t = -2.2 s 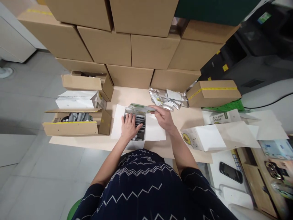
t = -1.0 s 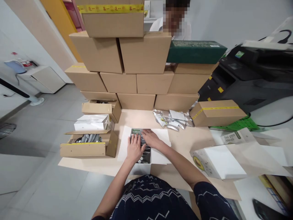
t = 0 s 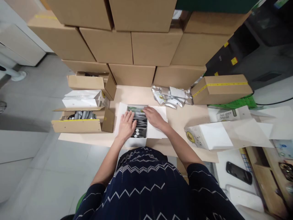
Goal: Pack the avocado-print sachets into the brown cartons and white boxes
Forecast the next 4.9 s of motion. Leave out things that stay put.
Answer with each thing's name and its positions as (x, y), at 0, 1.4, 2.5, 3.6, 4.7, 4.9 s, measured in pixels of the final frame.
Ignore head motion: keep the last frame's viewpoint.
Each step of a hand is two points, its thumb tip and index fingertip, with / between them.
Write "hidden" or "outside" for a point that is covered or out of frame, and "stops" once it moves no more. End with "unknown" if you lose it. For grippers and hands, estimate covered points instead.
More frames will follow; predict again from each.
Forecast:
white Super Meal box: (137, 127) (138, 122) (142, 121) (142, 122) (144, 126) (143, 125)
avocado-print sachet: (136, 109) (150, 111) hidden hidden hidden hidden
left hand: (135, 121)/(134, 114) (118, 118)/(117, 118) (140, 126)/(140, 120) (131, 117)/(119, 105) (129, 138)/(131, 123) (132, 137)/(131, 122)
right hand: (146, 114)/(142, 111) (158, 114)/(156, 112) (154, 119)/(151, 115) (146, 112)/(149, 97) (156, 124)/(150, 114) (156, 125)/(150, 115)

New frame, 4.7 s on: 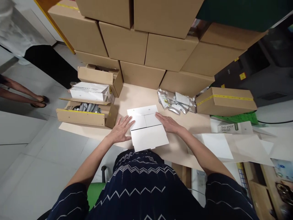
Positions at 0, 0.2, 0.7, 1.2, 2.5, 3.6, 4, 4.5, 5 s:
white Super Meal box: (146, 127) (146, 126) (144, 118) (145, 118) (143, 114) (131, 84) stops
open brown carton of sachets with yellow tape: (86, 114) (86, 114) (86, 114) (86, 114) (86, 114) (86, 114) (103, 117) stops
blue-screen smartphone: hidden hidden hidden hidden hidden hidden (70, 109) (78, 105) (77, 117)
left hand: (130, 137)/(135, 122) (134, 136)/(134, 121) (134, 120)/(126, 111) (134, 119)/(131, 110) (133, 114)/(128, 108) (59, 127)/(67, 122) (77, 123)/(82, 124) (85, 109)/(79, 106) (84, 124)/(78, 121)
right hand: (159, 127)/(154, 116) (159, 128)/(154, 117) (156, 116)/(157, 107) (154, 116)/(155, 104) (153, 112)/(152, 113) (146, 103)/(142, 106) (129, 124)/(130, 123) (130, 128)/(128, 124) (130, 127)/(129, 125)

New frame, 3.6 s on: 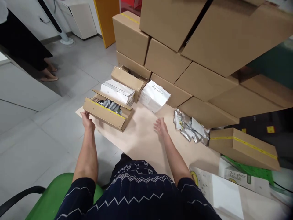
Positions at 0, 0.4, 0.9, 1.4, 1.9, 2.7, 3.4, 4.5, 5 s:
white Super Meal box: (227, 196) (227, 196) (227, 196) (227, 196) (227, 196) (227, 196) (227, 196) (228, 183) (182, 143)
open brown carton of sachets with yellow tape: (108, 111) (120, 117) (119, 118) (120, 117) (116, 110) stops
blue-screen smartphone: hidden (95, 99) (101, 97) (97, 108) (108, 151) (192, 178) hidden (225, 214) (225, 214)
left hand: (81, 113)/(88, 110) (96, 114)/(99, 116) (105, 102)/(100, 97) (100, 116)/(95, 111) (108, 144)/(107, 140) (186, 175)/(188, 171) (183, 176)/(180, 168) (219, 182)/(206, 160) (175, 149)/(166, 129)
right hand: (163, 118)/(158, 119) (141, 132)/(141, 131) (139, 136)/(138, 131) stops

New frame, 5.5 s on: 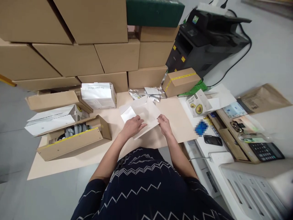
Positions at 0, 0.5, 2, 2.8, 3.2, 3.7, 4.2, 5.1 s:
white Super Meal box: (142, 117) (139, 118) (133, 124) (137, 120) (133, 122) (136, 117) stops
avocado-print sachet: hidden hidden (150, 100) (169, 108) (143, 109) (131, 124) (134, 127) (139, 131)
left hand: (146, 125)/(145, 124) (126, 137)/(125, 132) (142, 133)/(140, 132) (134, 134)/(138, 128) (131, 135)/(134, 131) (133, 134)/(134, 129) (133, 134)/(133, 128) (134, 134)/(135, 132)
right hand: (157, 119)/(156, 114) (155, 124)/(155, 119) (145, 94)/(153, 89) (175, 111)/(173, 110) (152, 111)/(148, 112) (138, 130)/(137, 130) (137, 128)/(136, 130) (153, 95)/(153, 96)

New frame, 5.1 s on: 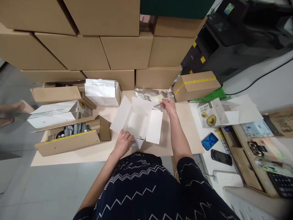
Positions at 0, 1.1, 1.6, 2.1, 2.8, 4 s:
avocado-print sachet: (161, 105) (173, 107) (134, 131) (140, 140) stops
right hand: (160, 100)/(160, 100) (173, 111)/(172, 109) (138, 132)/(135, 133) (138, 142)/(138, 142) (150, 109)/(147, 110) (165, 119)/(173, 114)

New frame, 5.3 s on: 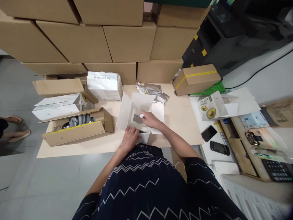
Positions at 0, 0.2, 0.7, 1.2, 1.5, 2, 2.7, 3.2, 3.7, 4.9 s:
avocado-print sachet: (139, 119) (138, 126) (140, 129) (141, 130) (141, 129) (144, 130) (145, 130) (145, 130) hidden hidden
avocado-print sachet: hidden hidden hidden hidden hidden (160, 98) (165, 108) (168, 114) (164, 104) (144, 129)
left hand: (140, 136)/(140, 132) (140, 136)/(139, 131) (139, 136)/(140, 128) (139, 135)/(142, 127) (139, 135)/(143, 127) (140, 135)/(142, 127) (140, 135)/(142, 127) (139, 136)/(142, 128) (140, 136)/(140, 126) (140, 136)/(141, 123)
right hand: (143, 118)/(140, 117) (139, 125)/(137, 123) (140, 129)/(137, 128) (141, 130)/(137, 129) unknown

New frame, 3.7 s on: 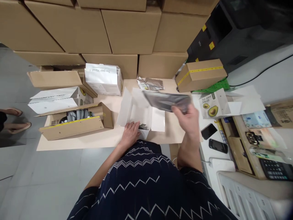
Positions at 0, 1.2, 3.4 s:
avocado-print sachet: (166, 101) (144, 125) (144, 127)
avocado-print sachet: (159, 95) (159, 95) (166, 105)
right hand: (174, 106)/(174, 103) (140, 122)/(140, 123) (163, 112)/(162, 108)

